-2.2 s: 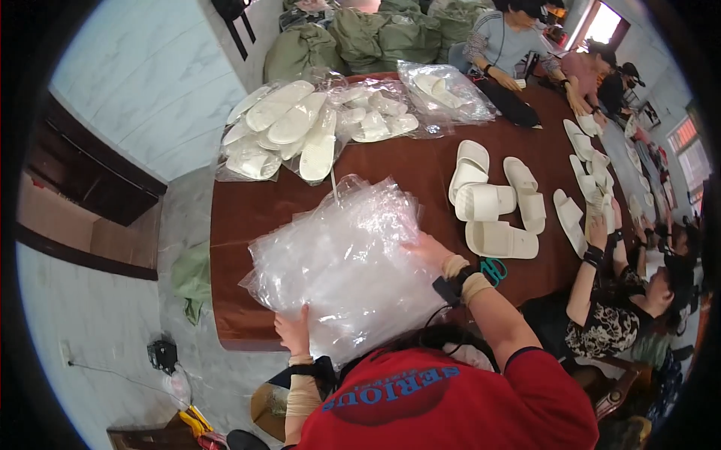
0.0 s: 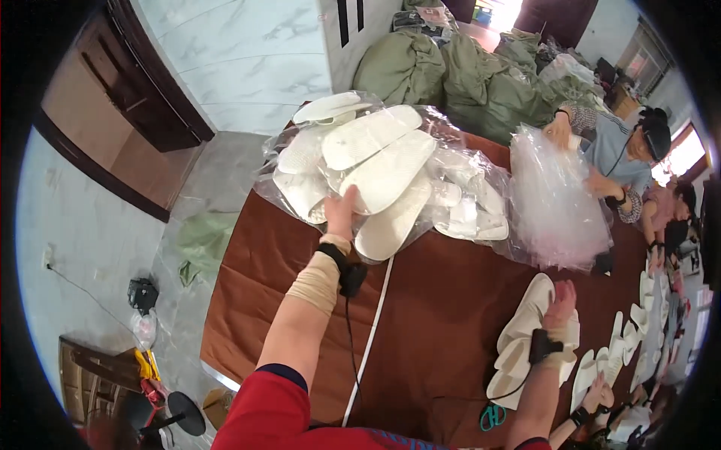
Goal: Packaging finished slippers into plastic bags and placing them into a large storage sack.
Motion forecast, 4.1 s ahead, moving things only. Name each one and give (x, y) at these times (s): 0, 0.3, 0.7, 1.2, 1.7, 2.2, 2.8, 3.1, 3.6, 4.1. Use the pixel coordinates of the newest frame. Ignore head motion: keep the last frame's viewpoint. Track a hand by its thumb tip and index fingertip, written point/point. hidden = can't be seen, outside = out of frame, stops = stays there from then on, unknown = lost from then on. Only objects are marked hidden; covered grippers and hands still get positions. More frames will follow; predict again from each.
pair of white slippers: (330, 109) (330, 109) (330, 109) (334, 109) (363, 224) (387, 399) (387, 399) (393, 405) (388, 399) (396, 391)
clear plastic bag: (332, 112) (332, 112) (332, 112) (346, 114) (363, 204) (393, 399) (393, 399) (400, 402) (396, 393) (383, 389)
pair of white slippers: (381, 154) (392, 234) (418, 266) (422, 265) (429, 283) stops
clear plastic bag: (385, 154) (394, 237) (418, 269) (424, 268) (431, 287) stops
pair of white slippers: hidden (419, 297) hidden hidden hidden (432, 324) stops
clear plastic bag: hidden (427, 301) hidden hidden hidden (438, 333) stops
left hand: (349, 187)/(342, 189) (387, 297)/(387, 297) (324, 168)/(319, 144) (343, 153)/(346, 130) (295, 173)/(298, 174) (319, 352)/(315, 330) (331, 380)/(324, 360) (329, 388)/(330, 380) (329, 389)/(328, 386) (326, 378)/(327, 361)
right hand: (566, 286)/(566, 279) (480, 293)/(479, 285) (474, 291)/(478, 282) (470, 306)/(477, 294) (469, 295)/(473, 285) (462, 382)/(462, 375) (449, 414)/(447, 409) (451, 406)/(456, 405) (423, 408)/(423, 406) (434, 395)/(448, 383)

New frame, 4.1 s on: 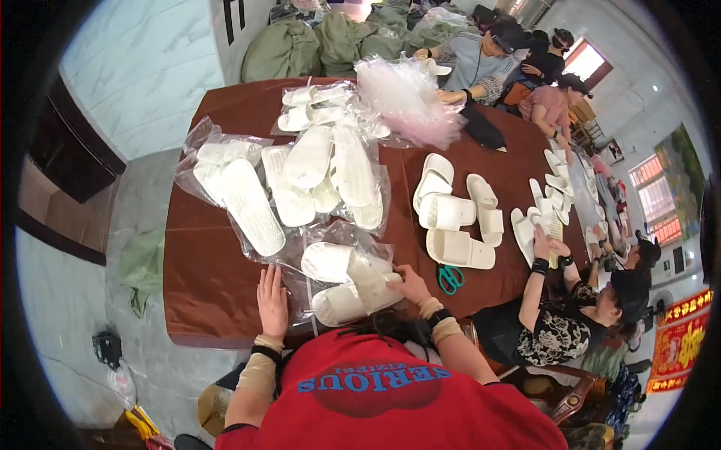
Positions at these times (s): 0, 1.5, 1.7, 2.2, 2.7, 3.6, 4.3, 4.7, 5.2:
pair of white slippers: (351, 282) (453, 229) (387, 277) (496, 207) (488, 207) stops
pair of white slippers: (330, 161) (330, 161) (330, 161) (330, 161) (330, 161) (329, 280) (327, 278) (322, 278) (327, 269)
clear plastic bag: (332, 162) (332, 162) (332, 162) (332, 162) (332, 162) (331, 280) (333, 278) (308, 279) (319, 270)
left hand: (284, 291)/(278, 269) (304, 285)/(292, 257) stops
right hand: (390, 282)/(397, 268) (485, 263)/(488, 253) (429, 278)/(432, 269) (516, 230)/(523, 226) (361, 188)/(357, 165) (333, 273)/(315, 253) (380, 266)/(365, 247) (363, 258)/(369, 252) (356, 250)/(367, 236)

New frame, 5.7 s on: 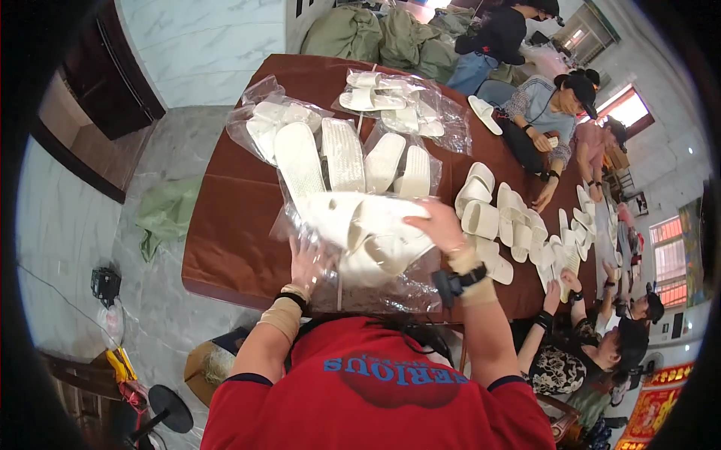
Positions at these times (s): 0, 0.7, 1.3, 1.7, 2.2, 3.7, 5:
pair of white slippers: (370, 234) (395, 256) (391, 269) (468, 256) (443, 241) (521, 214) (521, 214)
clear plastic bag: (351, 238) (372, 258) (376, 266) (380, 261) (380, 261) (380, 261) hidden
pair of white slippers: (400, 169) (400, 169) (400, 169) (400, 169) (400, 169) (400, 164) (371, 258)
clear plastic bag: (403, 170) (403, 170) (403, 170) (403, 170) (403, 170) (416, 164) (383, 258)
left hand: (338, 257)/(328, 234) (336, 261)/(327, 230) (332, 268)/(335, 241) (333, 285)/(332, 253) (328, 285)/(331, 254) unknown
right hand: (411, 221)/(416, 209) (436, 256)/(428, 250) (426, 260)/(424, 258) (505, 261)/(507, 256) (486, 262)/(484, 255) (442, 168)/(443, 168) (429, 263)/(423, 262)

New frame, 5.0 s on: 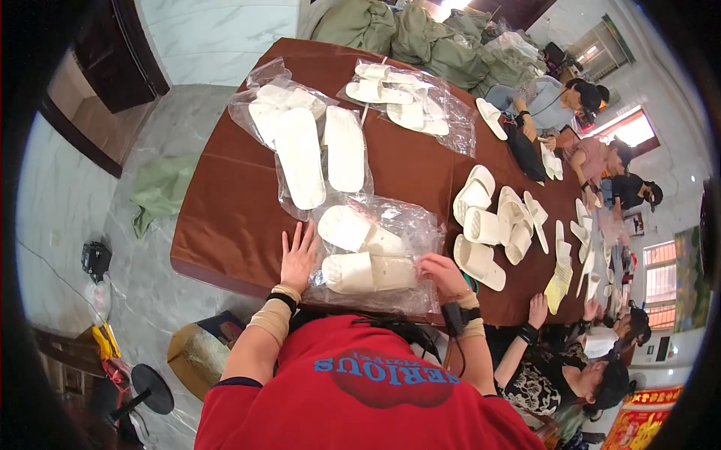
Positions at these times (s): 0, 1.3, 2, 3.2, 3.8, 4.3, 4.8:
pair of white slippers: (365, 252) (364, 253) (525, 211) (524, 220) stops
white slipper: (300, 159) (300, 159) (300, 159) (300, 159) (300, 159) (300, 159) (369, 272)
white slipper: (345, 150) (345, 150) (345, 150) (345, 150) (345, 150) (345, 150) (380, 233)
clear plastic bag: (323, 161) (323, 161) (323, 161) (323, 161) (376, 254) stops
left hand: (315, 254)/(317, 233) (331, 249)/(332, 224) (330, 254)/(326, 228) (326, 255)/(324, 231) (325, 255)/(323, 229) (327, 255)/(325, 229) (331, 256)/(328, 228)
right hand: (424, 262)/(417, 260) (396, 265)/(396, 254) (546, 219)/(557, 216) (421, 300)/(414, 290) (425, 265)/(426, 261) (427, 268)/(419, 268) (418, 265)/(421, 262)

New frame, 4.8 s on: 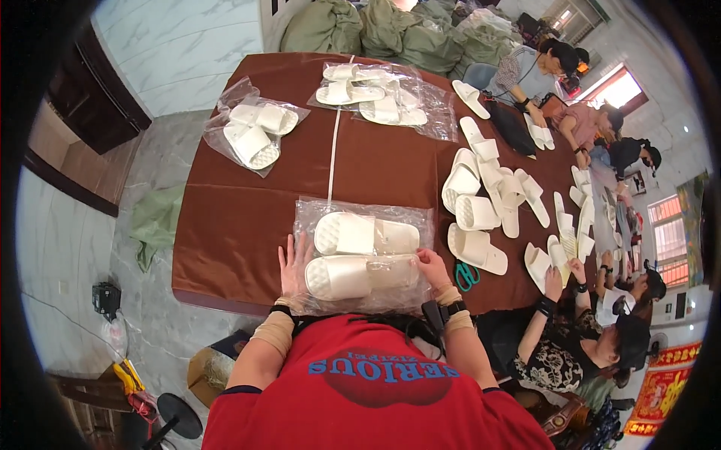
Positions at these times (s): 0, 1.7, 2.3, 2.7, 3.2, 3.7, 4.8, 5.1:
white slipper: (362, 276) (486, 241) (366, 274) stops
white slipper: (366, 235) (500, 186) (369, 224) stops
green-handled scissors: (465, 274) (465, 274) (455, 275) (449, 274) (390, 274) (363, 269) (447, 281) (447, 281)
right hand: (410, 260)/(413, 256) (531, 252)/(541, 240) (453, 261)/(454, 256) (454, 288)/(461, 271) (395, 286)/(401, 261) (371, 278)/(377, 261) (420, 256)/(417, 253) (369, 269)/(370, 266)

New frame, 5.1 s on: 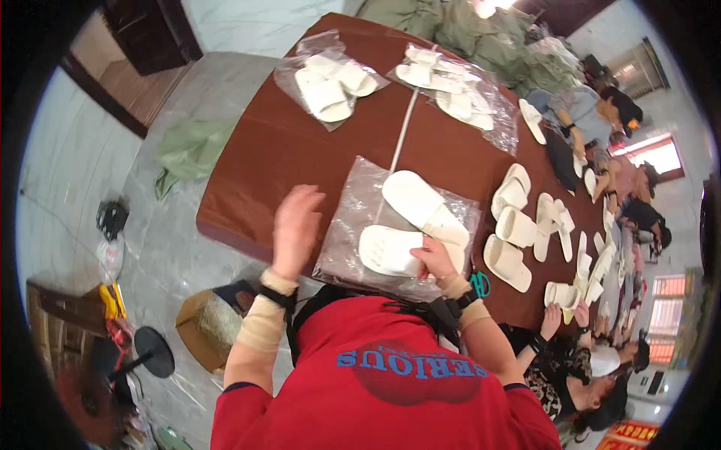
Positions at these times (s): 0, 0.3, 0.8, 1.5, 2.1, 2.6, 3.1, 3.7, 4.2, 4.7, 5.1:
white slipper: (403, 252) (427, 268) hidden hidden hidden hidden hidden hidden hidden hidden hidden
bagged pair of white slippers: (467, 107) (467, 107) (467, 107) (467, 107) (481, 124) (436, 193) (394, 223) (395, 224) (395, 222) (399, 232) (395, 231)
left hand: (310, 218)/(313, 201) (374, 219)/(385, 197) (369, 219)/(378, 192) (372, 224)/(374, 197) (370, 227)/(370, 201) (364, 221)/(368, 197) (368, 217)/(368, 197) (369, 219)/(367, 197) (370, 219)/(369, 197) (355, 207)/(359, 186) (349, 215)/(350, 191)
right hand: (413, 250)/(412, 248) (441, 268)/(446, 261) (428, 240)/(428, 232) (491, 153)/(492, 152) (503, 119)/(504, 120) (486, 246)/(483, 240) (461, 241)/(465, 241) (434, 245)/(435, 236) (432, 223)/(430, 217) (432, 240)/(429, 234) (427, 235)/(425, 230)

